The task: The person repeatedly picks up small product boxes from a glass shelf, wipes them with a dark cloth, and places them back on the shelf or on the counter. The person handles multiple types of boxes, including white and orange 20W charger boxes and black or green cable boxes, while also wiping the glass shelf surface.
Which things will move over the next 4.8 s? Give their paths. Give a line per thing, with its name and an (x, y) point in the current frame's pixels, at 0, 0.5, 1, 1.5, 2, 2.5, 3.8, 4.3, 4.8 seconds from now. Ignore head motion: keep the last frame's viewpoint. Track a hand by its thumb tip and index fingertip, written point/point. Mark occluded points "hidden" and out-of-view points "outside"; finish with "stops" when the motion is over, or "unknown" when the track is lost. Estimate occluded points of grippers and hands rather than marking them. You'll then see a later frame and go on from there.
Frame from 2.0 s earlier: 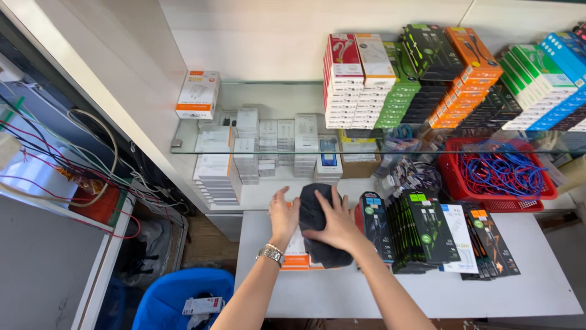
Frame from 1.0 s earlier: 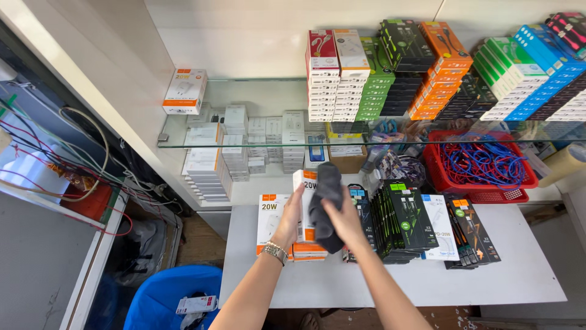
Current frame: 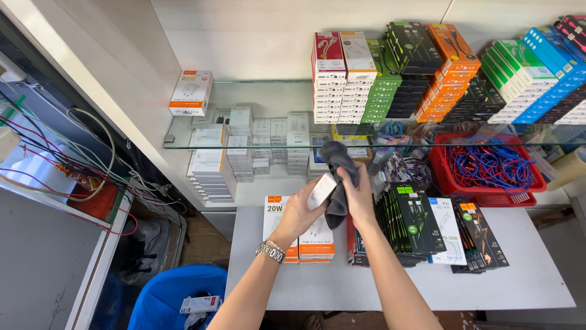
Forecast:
dark grey cloth: (339, 180) (318, 197) (323, 192) (315, 230) (297, 213) (297, 213) (297, 213) (312, 217) (328, 215)
white and orange 20W charger box: (321, 192) (286, 186) (284, 190) (256, 190) (198, 130) (168, 75) (186, 80) stops
left hand: (330, 202)/(324, 174) (282, 173)/(282, 166) (270, 178)/(282, 174) (263, 181)/(252, 176) (199, 147)/(194, 142) (185, 113)/(173, 109) (259, 157)/(263, 148) (280, 194)/(269, 185) (320, 228)/(314, 207)
right hand: (348, 167)/(351, 165) (320, 202)/(323, 181) (328, 194)/(338, 178) (304, 192)/(301, 189) (239, 148)/(241, 141) (209, 100)/(218, 92) (268, 146)/(264, 142) (305, 232)/(313, 193) (320, 221)/(340, 203)

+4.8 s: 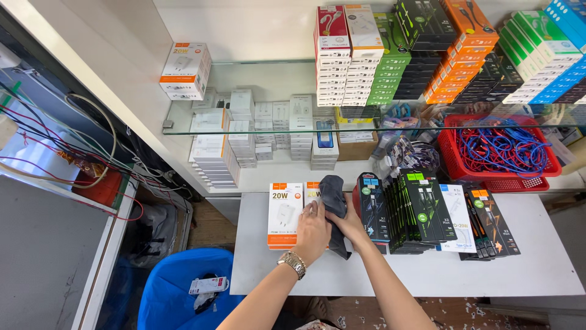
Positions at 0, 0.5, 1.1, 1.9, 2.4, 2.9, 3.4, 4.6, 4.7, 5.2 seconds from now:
dark grey cloth: (334, 209) (342, 207) (339, 176) (340, 180) (324, 164) (335, 172) (326, 178) (318, 199) stops
white and orange 20W charger box: (314, 206) (321, 205) (320, 186) (324, 188) (304, 178) (300, 181) (300, 180) (250, 160) (238, 149) (186, 71)
left hand: (326, 221)/(320, 199) (330, 211)/(315, 192) (313, 165)/(336, 170) (330, 197)/(323, 176) (305, 166)/(311, 159) (296, 172)/(301, 167) (291, 171)/(310, 168) (245, 168)/(235, 150) (235, 161)/(223, 142) (186, 106)/(169, 92)
right hand: (326, 213)/(346, 194) (334, 211)/(349, 193) (321, 200)/(341, 171) (340, 178)/(347, 164) (315, 182)/(329, 156) (322, 200)/(338, 180) (311, 209)/(317, 180) (267, 176)/(276, 159) (260, 165)/(269, 152) (209, 90)/(226, 81)

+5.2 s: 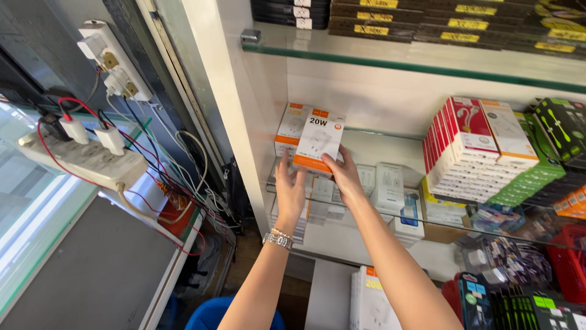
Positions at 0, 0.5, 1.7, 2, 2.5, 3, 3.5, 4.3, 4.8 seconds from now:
dark grey cloth: (457, 322) (457, 322) (457, 322) (457, 329) (448, 318) (443, 319) (493, 317) (493, 319) (457, 316)
white and orange 20W charger box: (320, 142) (293, 116) (305, 124) stops
white and orange 20W charger box: (410, 328) (410, 328) (410, 328) (410, 328) (410, 328) (389, 308) (431, 291) (434, 318) (395, 268)
left hand: (301, 170)/(286, 152) (307, 167)/(286, 139) (408, 259)/(406, 243) (398, 278)/(382, 251) (391, 300)/(346, 260) (386, 265)/(401, 267) (445, 302)/(430, 272) (431, 286)/(427, 280) (383, 252)/(385, 244)
right hand: (325, 157)/(335, 145) (303, 131)/(317, 122) (422, 252)/(417, 242) (417, 313)/(437, 277) (430, 290)/(434, 277) (398, 315)/(407, 288) (485, 275)/(457, 266) (461, 292)/(469, 272) (431, 326)/(435, 300)

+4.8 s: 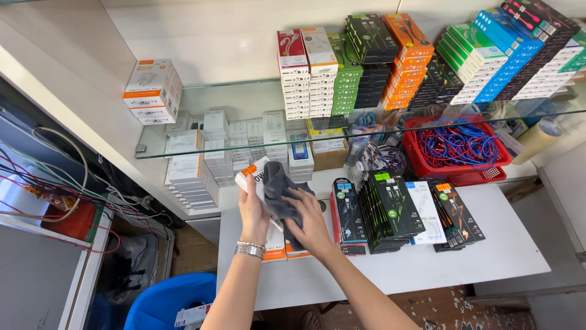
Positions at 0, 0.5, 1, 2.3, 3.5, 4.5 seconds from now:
dark grey cloth: (282, 197) (293, 201) (291, 191) (310, 222) stops
white and orange 20W charger box: (261, 188) (263, 195) (283, 219) (257, 199) (143, 69) (148, 76)
left hand: (248, 179)/(255, 174) (267, 193)/(269, 188) (263, 189)/(281, 184) (236, 177)/(237, 177) (159, 109)/(129, 89) (230, 158)/(222, 141)
right hand: (286, 219)/(287, 199) (291, 213)/(299, 197) (276, 207)/(279, 180) (271, 209)/(269, 198) (156, 81)/(172, 67) (223, 142)/(225, 129)

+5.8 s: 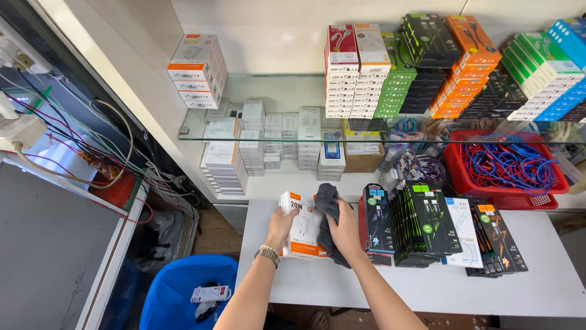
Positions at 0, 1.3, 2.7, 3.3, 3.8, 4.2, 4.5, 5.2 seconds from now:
dark grey cloth: (329, 220) (343, 200) (334, 229) (337, 235) stops
white and orange 20W charger box: (303, 225) (315, 211) (291, 200) (273, 188) (247, 140) (201, 61) (172, 37) (172, 37)
left hand: (298, 209)/(292, 206) (325, 216)/(321, 192) (256, 176)/(276, 170) (243, 164)/(264, 162) (234, 150)/(232, 143) (203, 104)/(184, 87) (190, 80)/(171, 60) (207, 92)/(178, 59)
right hand: (324, 213)/(332, 198) (350, 184)/(343, 183) (325, 217)/(330, 206) (299, 199)/(292, 189) (272, 159)/(271, 150) (234, 92)/(237, 82) (209, 62)/(214, 58) (208, 54)/(219, 50)

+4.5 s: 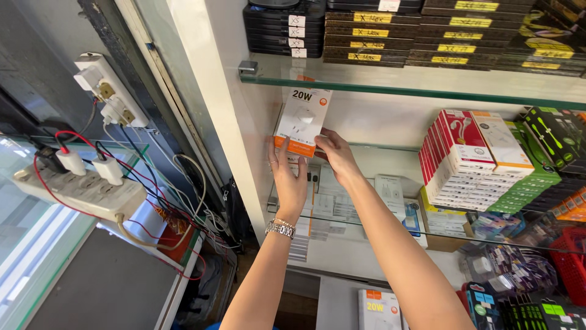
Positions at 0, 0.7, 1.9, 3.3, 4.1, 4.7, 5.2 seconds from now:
dark grey cloth: outside outside outside (428, 303) (430, 294) (416, 298) outside
white and orange 20W charger box: (301, 120) (292, 114) (323, 132) stops
white and orange 20W charger box: outside outside outside (425, 329) (426, 313) (399, 287) (391, 293)
left hand: (303, 159)/(288, 138) (309, 167)/(290, 134) (404, 273)/(393, 260) (427, 311)/(419, 303) (420, 291)/(420, 283) (385, 270)/(388, 260) (378, 277)/(373, 267)
right hand: (317, 138)/(317, 131) (312, 126)/(318, 120) (412, 297)/(426, 267) (449, 298)/(453, 284) (454, 318)/(460, 287) outside/(458, 317) (418, 311)/(420, 294)

